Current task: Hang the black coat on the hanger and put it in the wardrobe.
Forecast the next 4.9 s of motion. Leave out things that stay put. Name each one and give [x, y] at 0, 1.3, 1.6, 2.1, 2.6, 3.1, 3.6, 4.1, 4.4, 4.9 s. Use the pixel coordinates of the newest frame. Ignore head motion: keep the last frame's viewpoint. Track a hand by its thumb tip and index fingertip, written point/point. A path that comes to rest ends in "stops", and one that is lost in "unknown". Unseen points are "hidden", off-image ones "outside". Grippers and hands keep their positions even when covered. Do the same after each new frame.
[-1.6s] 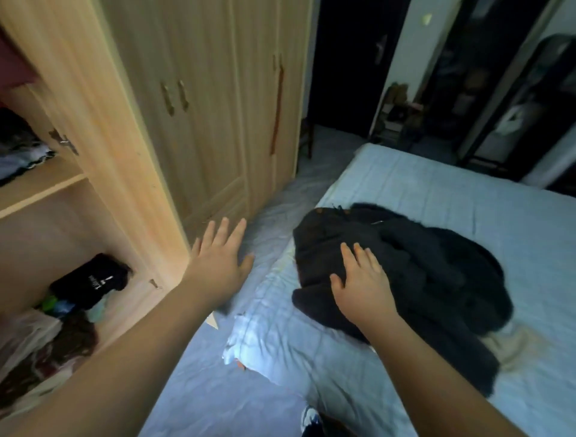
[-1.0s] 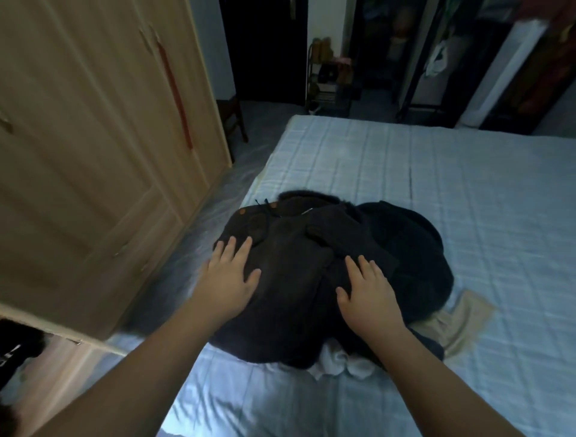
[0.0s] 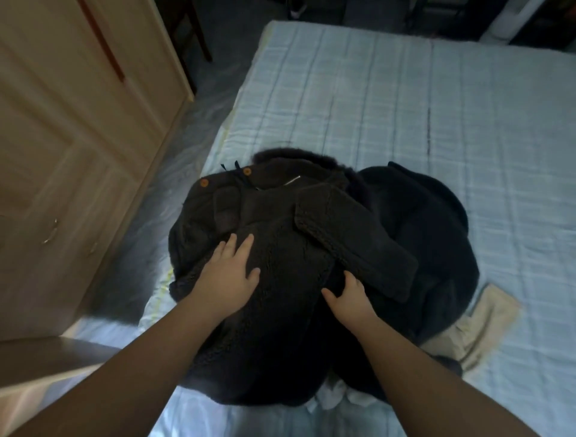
dark fleece coat with fur collar: [270, 275] [283, 269] [292, 250] [284, 244] [267, 259] [279, 268] [277, 268] [247, 336] [266, 388] outside
teal wire hanger: hidden hidden hidden hidden [339, 248] [353, 242] [344, 217] [337, 253] [406, 310] hidden
left hand: [258, 266]/[248, 231] [289, 262]/[284, 227] [307, 231]/[304, 199] [307, 212]/[306, 181] [313, 234]/[319, 222] [300, 249]/[310, 220] [307, 223]/[283, 186] [186, 349]/[181, 262] outside/[249, 321] outside
right hand: [321, 287]/[346, 268] [360, 259]/[367, 244] [364, 219]/[381, 203] [338, 214]/[338, 201] [295, 259]/[290, 251] [349, 246]/[345, 250] [352, 207]/[343, 220] [370, 221]/[346, 244] [439, 279]/[405, 305] unknown

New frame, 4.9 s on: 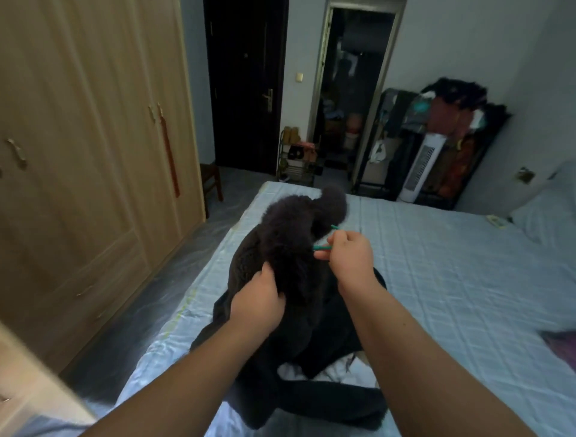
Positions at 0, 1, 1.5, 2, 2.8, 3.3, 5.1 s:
dark fleece coat with fur collar: [279, 306] [381, 247] [385, 212] [394, 207] [374, 159] [393, 164] [349, 261]
teal wire hanger: [322, 246] [421, 153] [400, 117] [415, 72] outside outside [389, 165]
left hand: [283, 289]/[272, 265] [369, 171]/[383, 161] [349, 137]/[362, 138] [379, 116]/[381, 125] [359, 40]/[369, 43] [376, 4]/[400, 7] [299, 77]/[295, 66]
right hand: [340, 235]/[328, 239] [448, 204]/[495, 164] [492, 127]/[483, 124] [434, 168]/[432, 155] [521, 91]/[512, 90] [461, 55]/outside [432, 190]/[441, 197]

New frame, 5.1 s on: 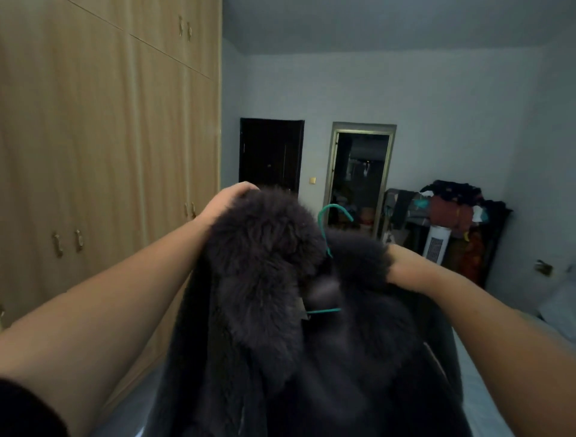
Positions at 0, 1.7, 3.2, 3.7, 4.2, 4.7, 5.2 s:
dark fleece coat with fur collar: [301, 329] [308, 312] [317, 316] [322, 326] [193, 325] outside outside
teal wire hanger: [328, 254] [316, 211] [331, 230] [315, 229] [164, 211] outside hidden
left hand: [264, 200]/[263, 193] [269, 210]/[267, 204] [262, 228]/[266, 216] [282, 246]/[281, 242] [107, 242]/[114, 230] outside unknown
right hand: [368, 274]/[376, 279] [374, 233]/[389, 214] [342, 236]/[338, 236] [324, 236]/[320, 231] [214, 227]/[221, 208] outside outside

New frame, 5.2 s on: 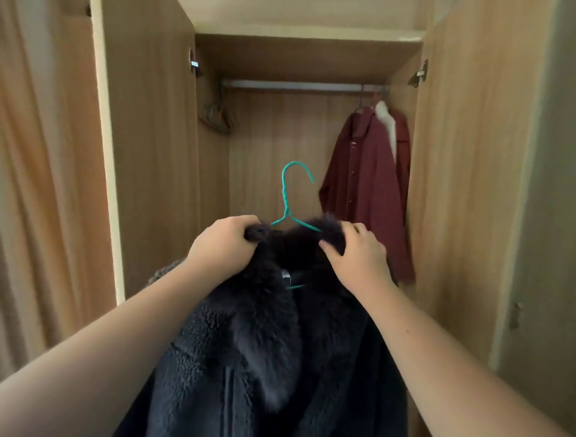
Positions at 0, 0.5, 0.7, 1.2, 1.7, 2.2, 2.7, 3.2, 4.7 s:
dark fleece coat with fur collar: [275, 342] [320, 218] [319, 209] [306, 190] [320, 180] [346, 156] [339, 147] [347, 156] [370, 188]
teal wire hanger: [288, 222] [290, 163] [311, 161] [310, 144] [308, 134] [338, 104] [341, 95] [334, 107] [334, 104]
left hand: [257, 233]/[262, 234] [277, 177]/[279, 179] [296, 166]/[296, 171] [299, 166]/[308, 163] [291, 154]/[292, 151] [297, 126]/[300, 122] [295, 131]/[297, 126] [298, 146]/[299, 142] [309, 186]/[310, 178]
right hand: [322, 239]/[338, 226] [276, 198]/[275, 196] [290, 179]/[291, 184] [311, 180]/[308, 176] [337, 161]/[332, 159] [354, 125]/[351, 121] [349, 119]/[351, 119] [351, 125]/[354, 125] [383, 125]/[393, 125]

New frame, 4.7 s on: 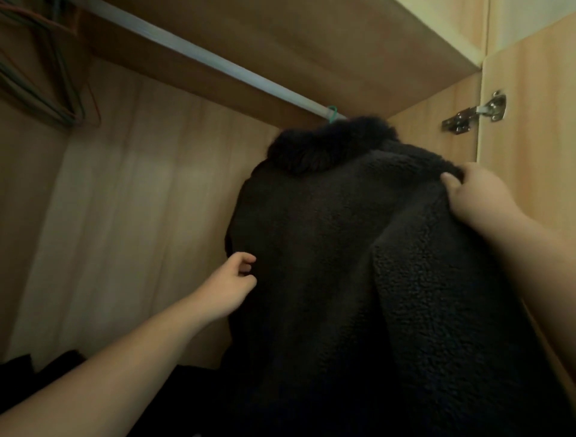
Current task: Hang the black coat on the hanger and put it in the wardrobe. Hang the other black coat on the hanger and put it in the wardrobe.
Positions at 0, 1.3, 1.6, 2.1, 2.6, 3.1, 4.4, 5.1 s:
dark fleece coat with fur collar: [364, 288] [291, 337] [309, 323] [322, 376] [322, 376] hidden hidden hidden
left hand: [254, 276]/[257, 258] [171, 379]/[171, 350] [186, 381]/[190, 356] outside/[218, 428] unknown
right hand: [442, 176]/[451, 180] [193, 414]/[190, 381] [242, 385]/[243, 366] outside unknown

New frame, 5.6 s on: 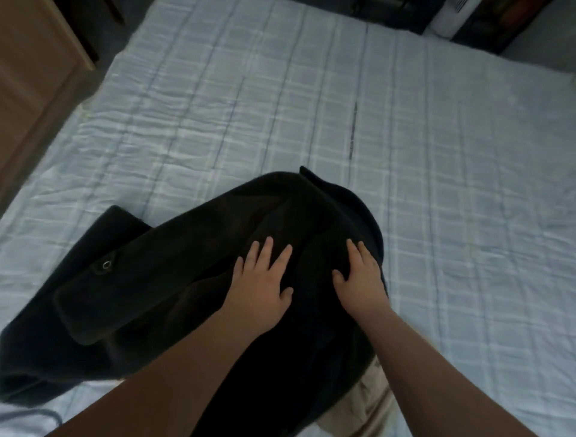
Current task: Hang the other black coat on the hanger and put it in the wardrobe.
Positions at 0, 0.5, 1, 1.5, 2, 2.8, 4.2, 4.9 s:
black buttoned wool coat: [234, 279] [254, 267] [255, 273] [256, 271] [256, 285] outside hidden hidden
purple hanger: hidden hidden [342, 239] [347, 235] [376, 248] hidden hidden hidden
left hand: [292, 284]/[289, 241] [292, 288]/[279, 254] [287, 284]/[279, 251] [291, 280]/[277, 250] [293, 285]/[283, 251] outside unknown
right hand: [334, 269]/[352, 239] [329, 243]/[352, 222] [309, 263]/[311, 244] [340, 247]/[350, 232] [352, 253]/[371, 251] unknown

